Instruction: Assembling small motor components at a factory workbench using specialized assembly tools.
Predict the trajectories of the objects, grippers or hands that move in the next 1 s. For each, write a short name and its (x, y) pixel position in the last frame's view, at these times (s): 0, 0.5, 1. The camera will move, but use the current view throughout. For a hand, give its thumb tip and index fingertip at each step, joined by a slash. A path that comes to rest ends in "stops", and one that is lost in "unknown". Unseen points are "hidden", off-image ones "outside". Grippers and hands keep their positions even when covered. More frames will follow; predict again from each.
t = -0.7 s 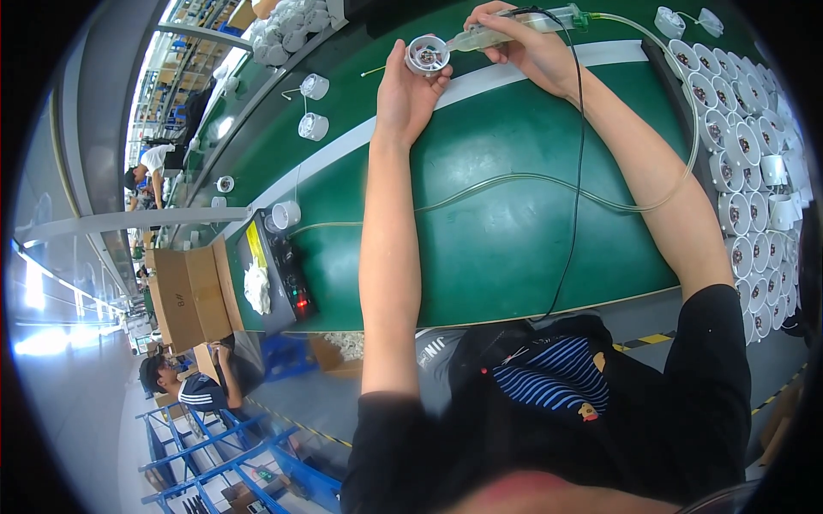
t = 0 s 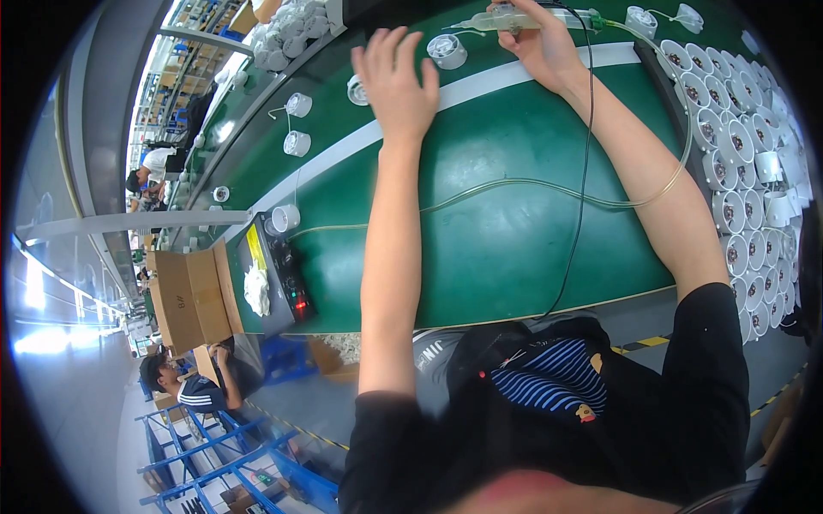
white round motor housing with wire: (446, 51) (415, 59) (440, 68)
left hand: (426, 60)/(404, 31) (425, 56)/(407, 44) (452, 70)/(436, 47)
right hand: outside/(514, 1) (500, 2)/(488, 8) outside/(509, 5)

